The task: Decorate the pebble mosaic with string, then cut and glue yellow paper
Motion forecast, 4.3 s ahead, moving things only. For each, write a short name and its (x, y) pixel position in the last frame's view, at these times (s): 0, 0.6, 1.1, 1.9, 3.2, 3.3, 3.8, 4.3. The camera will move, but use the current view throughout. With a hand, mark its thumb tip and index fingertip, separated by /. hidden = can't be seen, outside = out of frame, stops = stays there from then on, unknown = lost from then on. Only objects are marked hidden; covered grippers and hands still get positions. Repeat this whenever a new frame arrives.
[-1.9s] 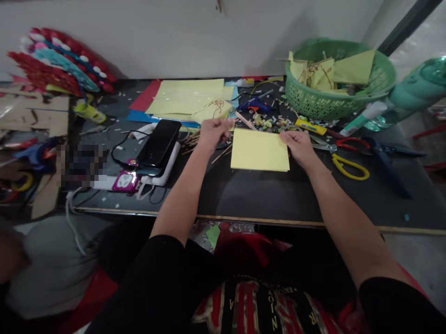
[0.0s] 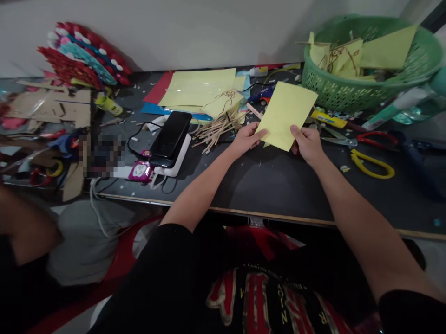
folded yellow paper sheet: (286, 115) (276, 108) (273, 119) (279, 119) (271, 119) (268, 116) (267, 105) (266, 106)
left hand: (268, 131)/(266, 133) (261, 125)/(259, 129) (265, 137)/(262, 145) (268, 141)/(260, 148) (262, 138)/(254, 144) (262, 133)/(253, 141) (262, 126)/(255, 139) (267, 138)/(259, 146)
right hand: (291, 128)/(294, 146) (283, 136)/(282, 147) (280, 143)/(284, 154) (287, 128)/(280, 148) unknown

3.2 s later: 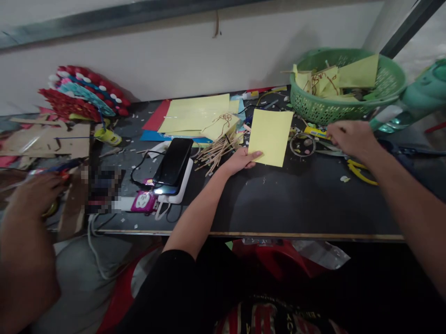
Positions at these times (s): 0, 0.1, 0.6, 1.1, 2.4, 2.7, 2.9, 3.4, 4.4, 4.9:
folded yellow paper sheet: (270, 137) (266, 134) (264, 125) (264, 125) (258, 120) (261, 122) (261, 121) (306, 187) (294, 137) (321, 193)
dark blue long-handled cutter: (404, 151) (404, 151) (404, 151) (404, 151) (404, 151) (409, 161) (402, 158) (374, 147) (266, 114) (285, 119)
left hand: (263, 155)/(255, 161) (262, 150)/(254, 158) (262, 145)/(255, 156) (268, 155)/(260, 163) (259, 146)/(259, 159) (261, 147)/(259, 161) (260, 147)/(260, 161) (268, 167)/(277, 165) (265, 154)/(263, 157) (279, 178)/(280, 176)

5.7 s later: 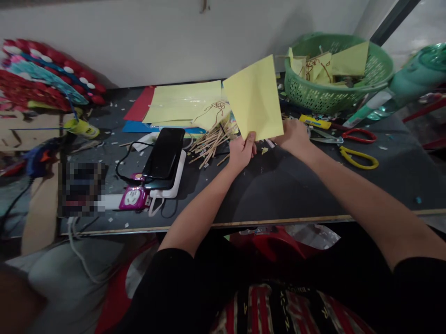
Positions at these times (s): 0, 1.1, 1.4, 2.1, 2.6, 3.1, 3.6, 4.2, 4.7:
folded yellow paper sheet: (255, 100) (253, 117) (253, 117) (251, 116) (217, 99) (229, 106) (226, 105) (224, 106) (223, 103)
scissors with red and yellow handles: (344, 144) (339, 143) (341, 147) (349, 125) (289, 133) (285, 145) stops
clear tape roll: (299, 133) (299, 133) (317, 127) (323, 121) stops
left hand: (255, 132)/(257, 149) (255, 132)/(253, 133) (254, 129)/(252, 137) (251, 127)/(250, 137) (235, 117)/(234, 126) (233, 115)/(234, 126) (228, 115)/(234, 124) (229, 115)/(234, 125) (232, 115)/(232, 125)
right hand: (268, 136)/(274, 137) (357, 158)/(355, 141) (356, 160)/(355, 150) (329, 132)/(342, 139) (302, 134)/(283, 151) (308, 129)/(282, 163) (308, 129)/(283, 164) (305, 127)/(285, 163) (304, 130)/(285, 165)

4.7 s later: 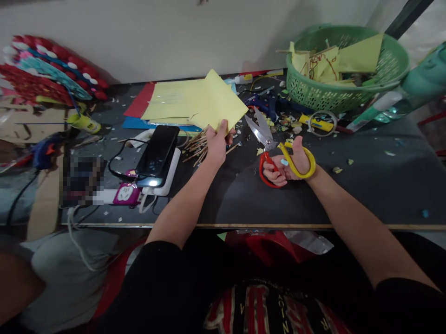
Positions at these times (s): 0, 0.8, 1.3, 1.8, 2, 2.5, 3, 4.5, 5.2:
folded yellow paper sheet: (216, 102) (220, 100) (221, 106) (225, 104) (231, 106) (224, 107) (222, 106) (217, 102) (221, 102)
scissors with red and yellow handles: (275, 151) (275, 150) (275, 151) (278, 149) (284, 144) (278, 149) stops
left hand: (224, 115)/(227, 125) (227, 116)/(230, 124) (225, 115)/(228, 124) (231, 116)/(232, 128) (235, 119)/(235, 132) (231, 118)/(231, 126) (229, 116)/(232, 124) (224, 115)/(229, 125) (228, 118)/(232, 126)
right hand: (297, 134)/(277, 170) (297, 132)/(279, 169) (299, 133)/(279, 168) (300, 130)/(281, 164) (306, 128)/(285, 161) (301, 131)/(280, 165) (299, 132)/(282, 167) stops

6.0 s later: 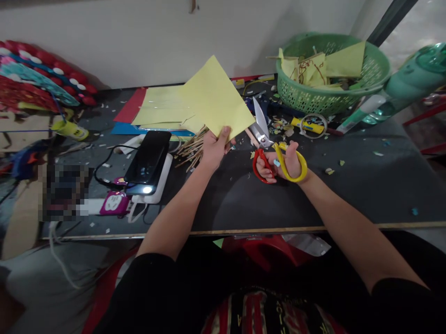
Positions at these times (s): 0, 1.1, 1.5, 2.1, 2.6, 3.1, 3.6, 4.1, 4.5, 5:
folded yellow paper sheet: (217, 98) (214, 96) (213, 97) (212, 101) (209, 98) (215, 112) (220, 121) stops
left hand: (230, 124)/(230, 135) (227, 123)/(230, 134) (230, 126)/(230, 137) (230, 128)/(232, 134) (227, 127)/(226, 131) (218, 125)/(216, 119) (223, 126)/(217, 115) stops
right hand: (297, 141)/(267, 167) (279, 146)/(266, 165) (277, 143)/(267, 165) (284, 141)/(265, 169) (282, 143)/(264, 174) (281, 146)/(264, 175) (279, 146)/(264, 175) (280, 147)/(264, 173) stops

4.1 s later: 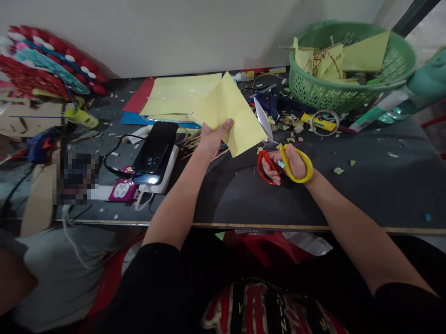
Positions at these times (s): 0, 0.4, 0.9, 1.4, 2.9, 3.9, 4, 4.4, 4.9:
folded yellow paper sheet: (230, 113) (229, 113) (230, 112) (229, 114) (242, 127) (248, 134) (249, 132) (242, 125) (238, 118)
scissors with red and yellow handles: (275, 148) (274, 148) (274, 146) (273, 147) (275, 144) (298, 132) (300, 130) (287, 132) (293, 128)
left hand: (232, 120)/(226, 109) (230, 119)/(224, 106) (230, 119)/(225, 108) (232, 121)/(225, 106) (242, 130)/(235, 115) (242, 142)/(239, 132) (242, 142)/(242, 135) (238, 137)/(236, 127) (237, 135)/(232, 126)
right hand: (289, 142)/(270, 168) (288, 144)/(271, 168) (289, 146)/(272, 166) (280, 143)/(273, 163) (287, 135)/(267, 164) (271, 141)/(278, 143) (270, 142)/(280, 141) (261, 156)/(275, 147) (266, 140)/(272, 142)

